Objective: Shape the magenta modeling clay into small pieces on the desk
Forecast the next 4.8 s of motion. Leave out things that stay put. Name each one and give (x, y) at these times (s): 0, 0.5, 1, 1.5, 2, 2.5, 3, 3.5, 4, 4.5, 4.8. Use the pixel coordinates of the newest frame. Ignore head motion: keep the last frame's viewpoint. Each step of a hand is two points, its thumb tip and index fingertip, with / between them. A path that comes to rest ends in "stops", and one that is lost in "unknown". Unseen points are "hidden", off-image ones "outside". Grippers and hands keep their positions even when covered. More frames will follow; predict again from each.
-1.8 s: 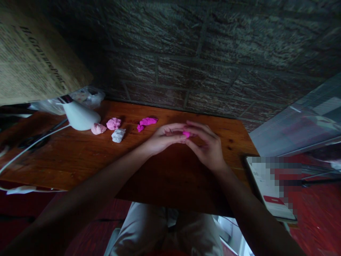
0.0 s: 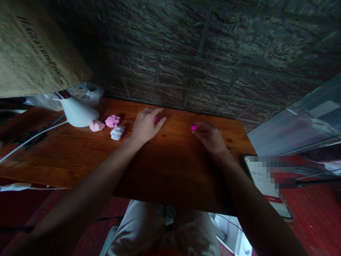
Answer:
small magenta clay piece: hidden hidden hidden (159, 120) (179, 132) (184, 128) (188, 134) (185, 135) (189, 133) (185, 133) (183, 134)
left hand: (164, 120)/(163, 112) (149, 125)/(145, 115) (150, 121)/(150, 111) (161, 115)/(158, 112) (180, 126)/(177, 125) (181, 127)/(180, 125) (185, 138)/(186, 135) (187, 141)/(184, 134) (186, 138)/(190, 131) (183, 137)/(187, 136) (184, 138)/(188, 136)
right hand: (192, 131)/(192, 125) (195, 135)/(198, 123) (192, 136)/(187, 127) (193, 132)/(191, 131) (177, 137)/(177, 130) (184, 128)/(183, 125) (184, 130)/(183, 132) (185, 133)/(177, 133) (187, 126)/(179, 132) (184, 125)/(177, 135) (184, 132)/(178, 134)

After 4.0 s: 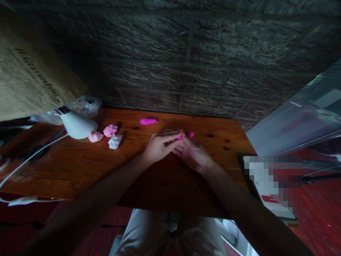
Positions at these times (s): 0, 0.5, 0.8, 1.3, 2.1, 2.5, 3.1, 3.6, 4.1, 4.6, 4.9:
small magenta clay piece: (180, 138) (178, 138) (176, 139) (176, 142) (175, 150) (174, 147) (176, 140) (177, 140) (178, 140) (177, 142) (175, 143)
left hand: (181, 141)/(185, 135) (179, 141)/(183, 139) (179, 142)/(184, 140) (180, 149)/(184, 137) (176, 161)/(182, 152) (178, 151)/(181, 151) (177, 142)/(180, 139) (178, 143)/(182, 140) (179, 145)/(184, 135) (180, 149)/(179, 141) (181, 150)/(183, 141)
right hand: (181, 130)/(174, 136) (178, 129)/(172, 139) (177, 136)/(173, 138) (177, 140)/(173, 139) (175, 149)/(168, 143) (174, 147)/(169, 140) (177, 139)/(177, 137) (176, 139)/(173, 138) (176, 140)/(174, 138) (178, 141)/(173, 138) (176, 142)/(174, 140)

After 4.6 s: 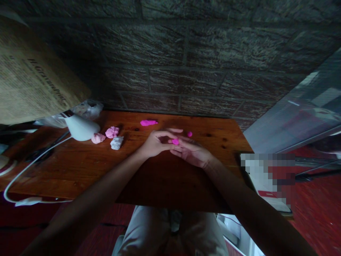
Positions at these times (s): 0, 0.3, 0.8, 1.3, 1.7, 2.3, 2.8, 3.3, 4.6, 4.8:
left hand: (178, 148)/(178, 141) (180, 149)/(181, 141) (181, 149)/(181, 142) (180, 147)/(180, 142) (180, 148)/(181, 140) (179, 150)/(182, 144) (166, 125)/(167, 126) (152, 114)/(160, 122) (141, 111)/(156, 124) (140, 111)/(155, 124)
right hand: (177, 141)/(172, 138) (175, 141)/(173, 140) (175, 140)/(171, 141) (176, 140)/(170, 140) (177, 140)/(172, 140) (177, 143)/(171, 141) (175, 151)/(168, 145) (158, 165)/(156, 149) (152, 157)/(153, 142) (155, 140)/(158, 129)

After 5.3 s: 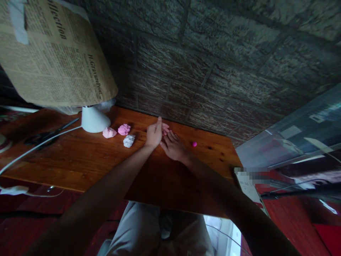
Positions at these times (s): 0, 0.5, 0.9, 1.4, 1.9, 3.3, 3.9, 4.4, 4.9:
small magenta clay piece: hidden hidden hidden hidden hidden (182, 166) (188, 151) (195, 144) (193, 144)
left hand: (161, 115)/(169, 129) (158, 114)/(167, 128) (152, 111)/(163, 125) (154, 113)/(165, 126) (156, 113)/(166, 127) (169, 119)/(173, 133) (180, 124)/(182, 137) (196, 147)/(196, 146) (195, 143)/(194, 147)
right hand: (162, 145)/(165, 135) (160, 155)/(160, 142) (160, 154)/(160, 141) (164, 161)/(163, 147) (166, 154)/(168, 141) (182, 161)/(179, 152) (188, 156)/(188, 145) (193, 150)/(198, 135) (192, 148)/(196, 137)

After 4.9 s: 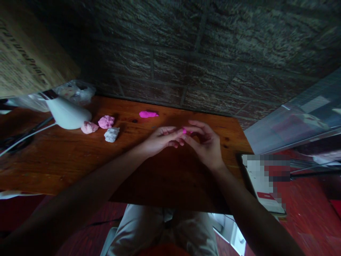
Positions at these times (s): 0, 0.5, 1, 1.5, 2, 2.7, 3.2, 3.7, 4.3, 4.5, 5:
left hand: (184, 131)/(185, 135) (182, 129)/(188, 138) (182, 127)/(185, 133) (183, 129)/(186, 133) (157, 103)/(163, 119) (143, 97)/(158, 117) (142, 98)/(157, 117) (127, 94)/(149, 112) (111, 94)/(138, 107) (116, 95)/(142, 109) (118, 96)/(143, 111)
right hand: (182, 136)/(187, 122) (181, 139)/(183, 121) (180, 137)/(182, 129) (180, 139)/(179, 130) (176, 149)/(168, 141) (168, 160)/(163, 142) (165, 154)/(164, 138) (159, 136)/(163, 123) (147, 147)/(144, 132) (157, 136)/(157, 122) (152, 123)/(167, 109)

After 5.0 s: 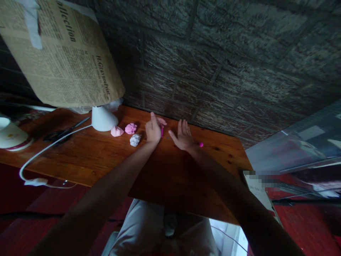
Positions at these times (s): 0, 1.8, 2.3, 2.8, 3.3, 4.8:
small magenta clay piece: hidden hidden hidden (190, 153) (202, 146) (199, 146)
right hand: (169, 134)/(182, 123) (167, 142)/(173, 128) (172, 138)/(177, 128) (188, 155)/(185, 149) (206, 147)/(202, 138) (203, 146)/(198, 142)

